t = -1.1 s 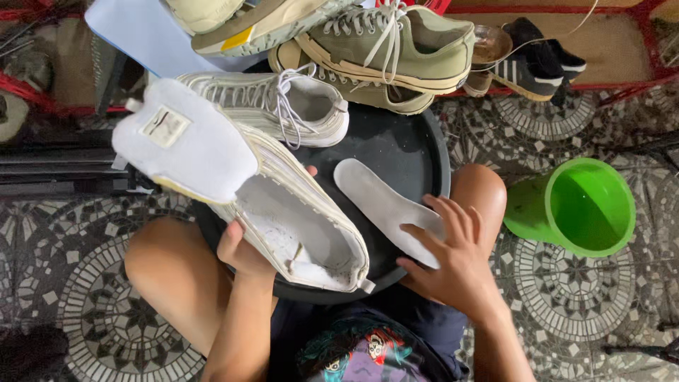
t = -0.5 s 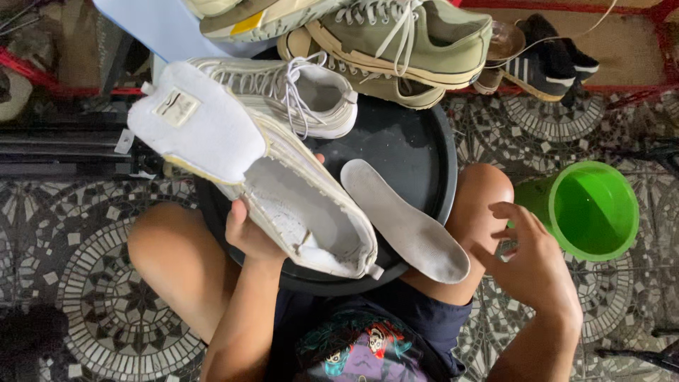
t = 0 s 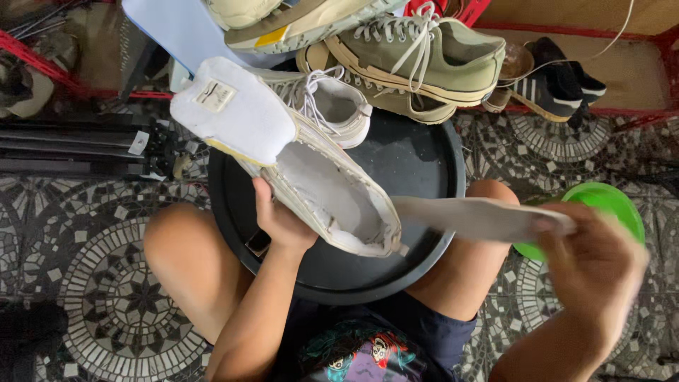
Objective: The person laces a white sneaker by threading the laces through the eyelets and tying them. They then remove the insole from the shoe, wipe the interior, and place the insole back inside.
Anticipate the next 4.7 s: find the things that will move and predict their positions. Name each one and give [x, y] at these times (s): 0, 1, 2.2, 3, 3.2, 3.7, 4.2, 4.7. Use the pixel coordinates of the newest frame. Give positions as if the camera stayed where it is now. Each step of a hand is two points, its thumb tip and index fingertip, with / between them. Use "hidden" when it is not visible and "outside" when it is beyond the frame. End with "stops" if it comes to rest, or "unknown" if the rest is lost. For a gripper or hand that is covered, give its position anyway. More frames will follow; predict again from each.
white sneaker with its tongue pulled out: [295, 168] [293, 163] [297, 170] [285, 170] [293, 171] [292, 171] [287, 175] [284, 183]
light grey insole: [483, 219] [464, 203] hidden [319, 195] [318, 181] [320, 190] [322, 197] [323, 203]
left hand: [258, 182]/[292, 146] [274, 195]/[281, 155] [281, 201]/[303, 168] [286, 202]/[298, 172] [278, 196]/[314, 168] [279, 200]/[299, 164] [273, 207]/[289, 168] [264, 207]/[280, 173]
right hand: [538, 220]/[539, 216] [436, 194]/[493, 164] [303, 187]/[311, 172] [324, 219]/[319, 169] [328, 221]/[316, 189] [311, 204]/[297, 168] [316, 209]/[294, 173] [389, 253]/[379, 239]

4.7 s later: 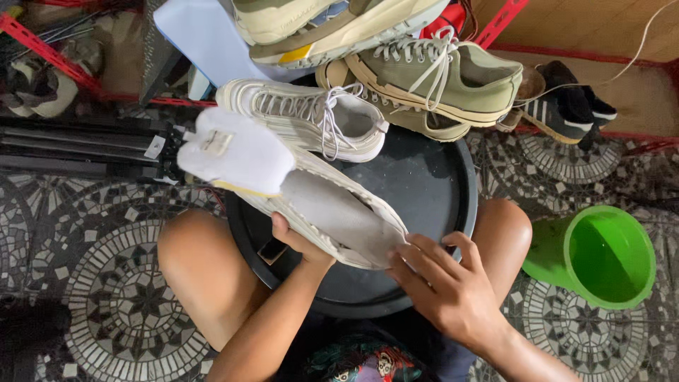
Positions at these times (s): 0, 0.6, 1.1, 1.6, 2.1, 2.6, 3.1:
white sneaker with its tongue pulled out: [297, 193] [318, 187] [327, 191] [337, 193] [340, 193] [342, 195] [341, 200]
light grey insole: [334, 214] [348, 213] [360, 217] [362, 218] [366, 218] [368, 219] hidden
left hand: [277, 216]/[294, 182] [287, 195]/[316, 167] [305, 194]/[334, 176] [306, 186]/[341, 171] [314, 194]/[346, 179] [321, 201]/[345, 183] [315, 216]/[350, 184]
right hand: [402, 268]/[392, 254] [388, 282]/[391, 270] [392, 279]/[386, 274] [377, 298]/[371, 274] [374, 299]/[392, 293] [386, 302]/[397, 298] [346, 304]/[362, 196]

